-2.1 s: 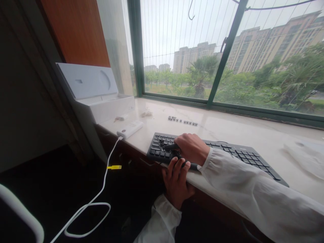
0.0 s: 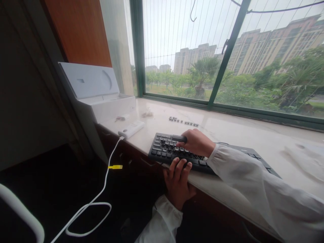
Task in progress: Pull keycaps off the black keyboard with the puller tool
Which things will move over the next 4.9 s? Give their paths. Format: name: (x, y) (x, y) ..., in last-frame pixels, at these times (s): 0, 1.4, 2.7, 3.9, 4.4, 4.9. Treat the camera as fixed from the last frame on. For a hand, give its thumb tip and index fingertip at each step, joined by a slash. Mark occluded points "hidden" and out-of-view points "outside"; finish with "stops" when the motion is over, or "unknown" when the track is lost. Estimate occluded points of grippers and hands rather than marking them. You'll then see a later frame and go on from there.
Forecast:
black keycap puller tool: (180, 138) (178, 143) (186, 134) (176, 135) (177, 135) (179, 143)
right hand: (177, 144)/(184, 146) (179, 146)/(184, 146) (181, 139)/(188, 143) (176, 149)/(179, 146) (176, 149)/(181, 145) (179, 148)/(186, 148)

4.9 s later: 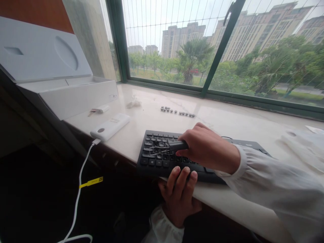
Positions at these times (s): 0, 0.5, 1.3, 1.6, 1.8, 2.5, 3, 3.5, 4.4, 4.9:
black keycap puller tool: (178, 145) (176, 145) (182, 137) (195, 117) (200, 112) (209, 111) (212, 110) (224, 107) (214, 109) (192, 133)
small black keycap: (163, 107) (163, 107) (163, 107) (163, 107) (163, 107) (163, 107) (163, 107) (163, 107) (167, 97) (168, 149)
left hand: (197, 193)/(195, 174) (198, 193)/(195, 174) (198, 193)/(195, 174) (195, 191)/(196, 174) (191, 191)/(195, 175) (159, 181)/(170, 168) (159, 116)/(159, 117) (165, 106)/(163, 103) (173, 97)/(170, 97) (168, 153)/(164, 144)
right hand: (178, 152)/(187, 151) (176, 152)/(186, 151) (184, 139)/(187, 143) (185, 121)/(193, 131) (187, 119)/(195, 131) (196, 102)/(193, 125) (205, 117)/(207, 122) (223, 112)/(224, 114) (204, 118)/(204, 123) (179, 162)/(175, 158)

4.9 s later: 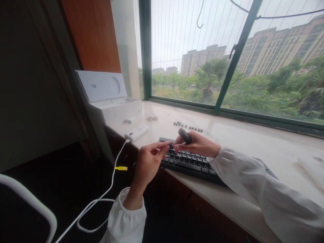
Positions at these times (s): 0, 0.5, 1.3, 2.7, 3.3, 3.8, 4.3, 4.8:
small black keycap: (171, 145) (167, 149) (176, 151) (176, 150) (175, 152) (172, 146) (173, 152) (173, 152)
left hand: (170, 146)/(169, 143) (167, 153)/(168, 146) (175, 152)/(180, 151) (174, 152)/(176, 151) (175, 151)/(174, 149) (172, 147)/(170, 145) (172, 150)/(173, 150) (172, 151)/(172, 151)
right hand: (175, 150)/(175, 152) (169, 151)/(172, 156) (181, 144)/(183, 148) (178, 149)/(179, 151) (180, 144)/(182, 146) (175, 147)/(173, 147) (178, 145)/(177, 146) (178, 145)/(177, 146)

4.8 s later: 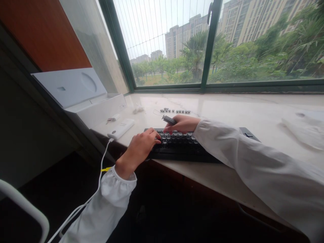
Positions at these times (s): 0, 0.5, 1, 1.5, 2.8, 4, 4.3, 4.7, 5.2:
black keycap puller tool: (170, 120) (169, 124) (167, 126) (167, 128) (170, 120) (171, 120) (170, 126) (169, 129) (167, 129)
left hand: (159, 140)/(160, 140) (160, 139)/(160, 140) (163, 138)/(162, 139) (161, 143)/(165, 141) (156, 143)/(159, 136) (182, 184)/(183, 160) (182, 180)/(183, 158) (183, 177)/(183, 159) (183, 177)/(183, 159)
right hand: (164, 132)/(165, 133) (164, 136)/(166, 137) (164, 138)/(167, 138) (163, 139)/(168, 138) (163, 128)/(168, 132) (158, 127)/(166, 132) (162, 137)/(170, 137) (166, 142)/(166, 138) (166, 142)/(166, 138)

